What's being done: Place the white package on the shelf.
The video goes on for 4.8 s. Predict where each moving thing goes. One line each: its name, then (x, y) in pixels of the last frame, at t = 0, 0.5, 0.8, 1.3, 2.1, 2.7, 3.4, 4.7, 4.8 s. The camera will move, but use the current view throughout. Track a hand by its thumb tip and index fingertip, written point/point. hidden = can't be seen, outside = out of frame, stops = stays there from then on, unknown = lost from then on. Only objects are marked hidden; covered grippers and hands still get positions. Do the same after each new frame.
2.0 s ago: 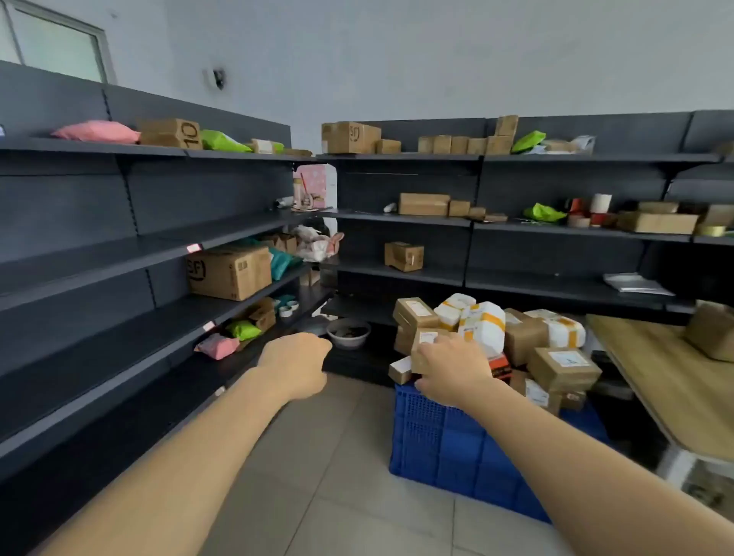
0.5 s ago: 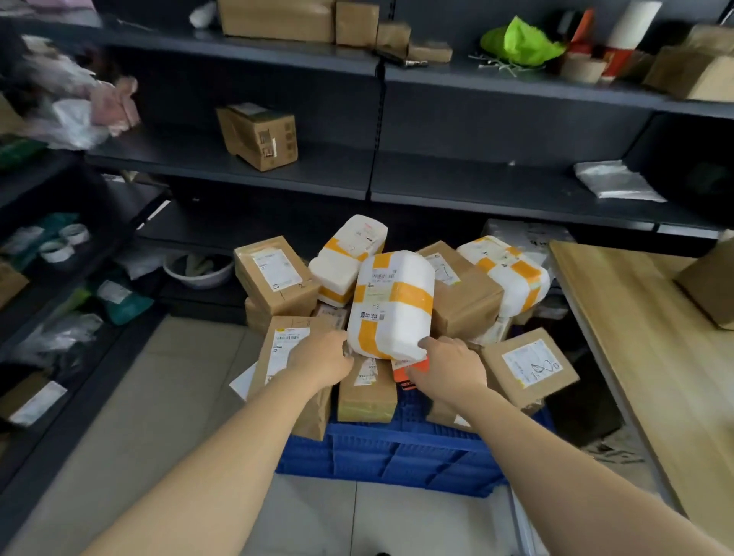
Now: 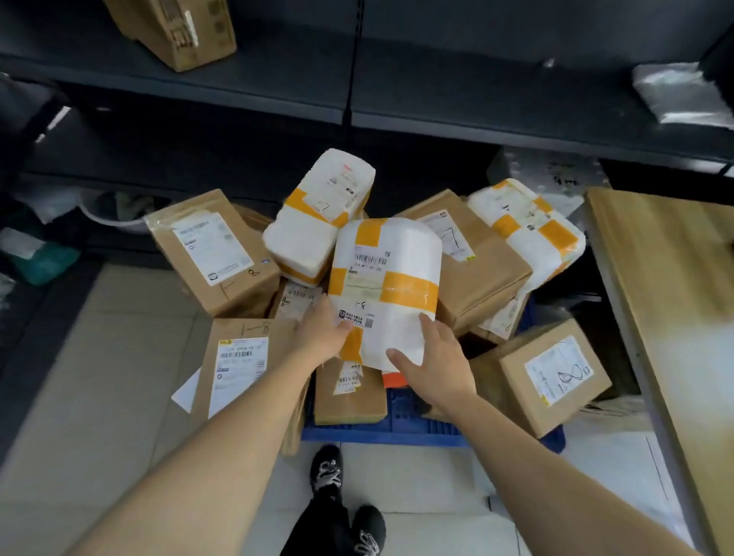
white foam package with orange tape: (385, 292) (387, 289) (394, 301) (256, 449) hidden hidden hidden hidden hidden
left hand: (350, 320)/(338, 294) (349, 312)/(348, 296) (354, 339)/(351, 313) (225, 538)/(186, 529) unknown
right hand: (390, 345)/(423, 309) (393, 328)/(439, 295) (427, 348)/(457, 304) (357, 494)/(369, 375) unknown

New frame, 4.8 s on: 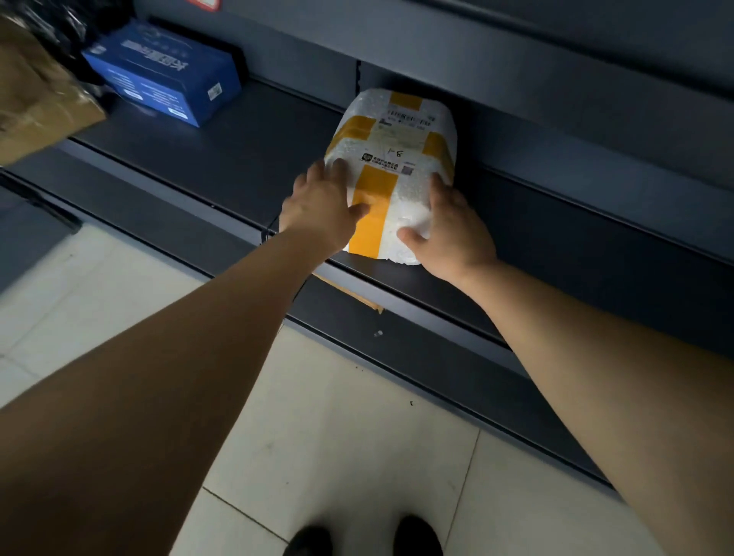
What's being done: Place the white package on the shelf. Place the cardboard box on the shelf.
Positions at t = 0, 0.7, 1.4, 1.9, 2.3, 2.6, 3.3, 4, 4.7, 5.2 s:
white foam package with orange tape: (390, 172) (403, 200) stops
left hand: (365, 205)/(340, 159) (420, 377)/(453, 273) unknown
right hand: (399, 227)/(436, 167) (606, 457)/(662, 339) unknown

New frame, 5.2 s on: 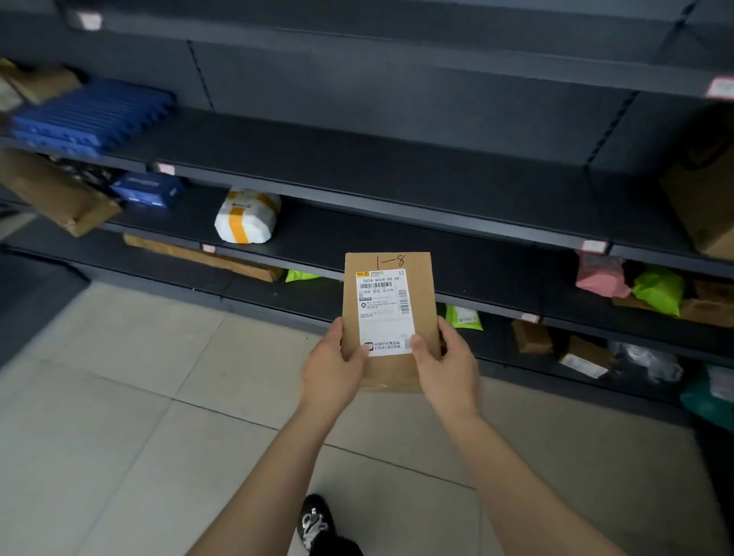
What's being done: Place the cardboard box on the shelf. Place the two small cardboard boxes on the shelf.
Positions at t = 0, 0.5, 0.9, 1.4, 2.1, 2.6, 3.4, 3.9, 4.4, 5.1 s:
cardboard box with white and yellow label, marked 1-8: (389, 318) (309, 255) (294, 240) (296, 234) (297, 215) (298, 228) stops
left hand: (364, 342)/(353, 314) (289, 271)/(279, 255) (292, 269)/(270, 244) (290, 256)/(276, 232) (282, 239)/(279, 214) (291, 252)/(297, 230) (380, 275)/(402, 260) (511, 423)/(561, 413) outside outside
right hand: (414, 335)/(426, 313) (325, 265)/(345, 246) (299, 262)/(316, 236) (302, 252)/(311, 229) (307, 238)/(311, 216) (325, 259)/(338, 239) (409, 320)/(441, 302) (566, 545)/(633, 548) outside outside

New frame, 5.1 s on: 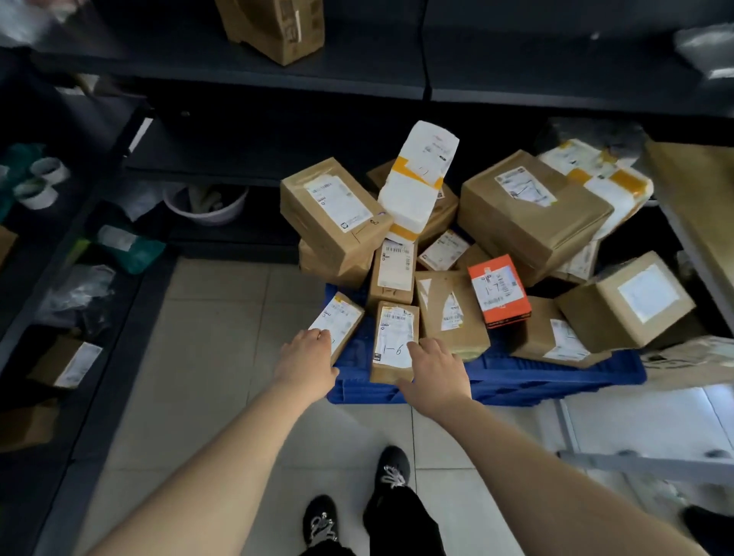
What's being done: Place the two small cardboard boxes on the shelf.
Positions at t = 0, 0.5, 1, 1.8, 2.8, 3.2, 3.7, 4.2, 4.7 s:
small cardboard box marked 1-7: (336, 324) (339, 321) (342, 350) (261, 375) hidden hidden hidden hidden hidden
small cardboard box marked 1-6: (395, 340) (395, 339) (385, 350) (312, 337) hidden hidden hidden hidden hidden
left hand: (337, 362)/(326, 338) (337, 334)/(323, 307) (338, 354)/(327, 340) (259, 396)/(250, 375) unknown
right hand: (398, 375)/(407, 348) (394, 345)/(415, 322) (382, 352)/(396, 345) (335, 343)/(324, 304) unknown

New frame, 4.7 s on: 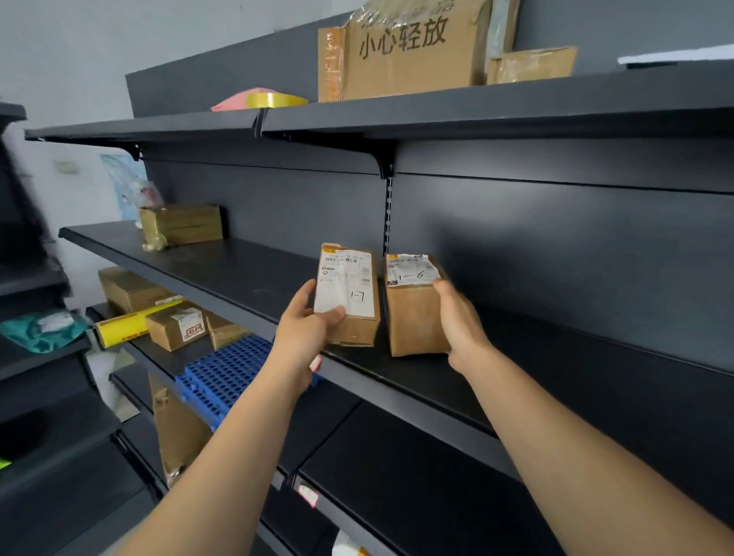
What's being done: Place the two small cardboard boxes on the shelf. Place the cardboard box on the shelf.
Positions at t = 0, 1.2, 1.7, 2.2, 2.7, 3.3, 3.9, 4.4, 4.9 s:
small cardboard box marked 1-7: (347, 293) (330, 480) (354, 529) (365, 453) stops
small cardboard box marked 1-6: (415, 303) (399, 295) (399, 295) (399, 295) (399, 295) hidden hidden hidden hidden
left hand: (341, 312)/(321, 280) (309, 548)/(289, 479) outside/(338, 521) (346, 478)/(349, 451) (356, 496)/(367, 448) outside unknown
right hand: (438, 278)/(434, 291) (347, 555)/(374, 470) outside/(371, 519) (365, 483)/(374, 456) (386, 520)/(405, 478) unknown

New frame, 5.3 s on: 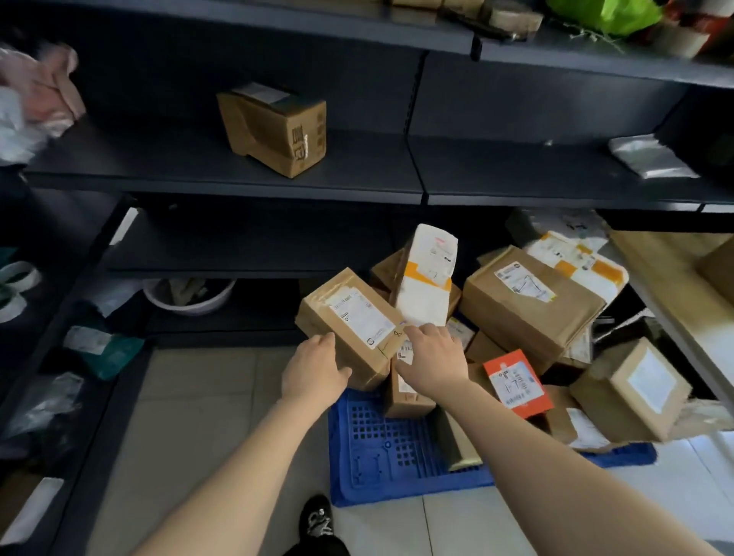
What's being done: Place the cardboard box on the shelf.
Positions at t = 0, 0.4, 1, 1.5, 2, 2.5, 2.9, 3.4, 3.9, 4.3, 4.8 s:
taped cardboard box with white label, marked 1-8: (353, 324) (354, 322) (313, 338) outside hidden hidden hidden hidden hidden hidden hidden
left hand: (351, 364)/(332, 333) (365, 343)/(340, 335) (317, 376)/(295, 364) outside unknown
right hand: (393, 355)/(405, 323) (382, 337)/(398, 316) (358, 340)/(355, 326) (167, 549)/(135, 510) unknown

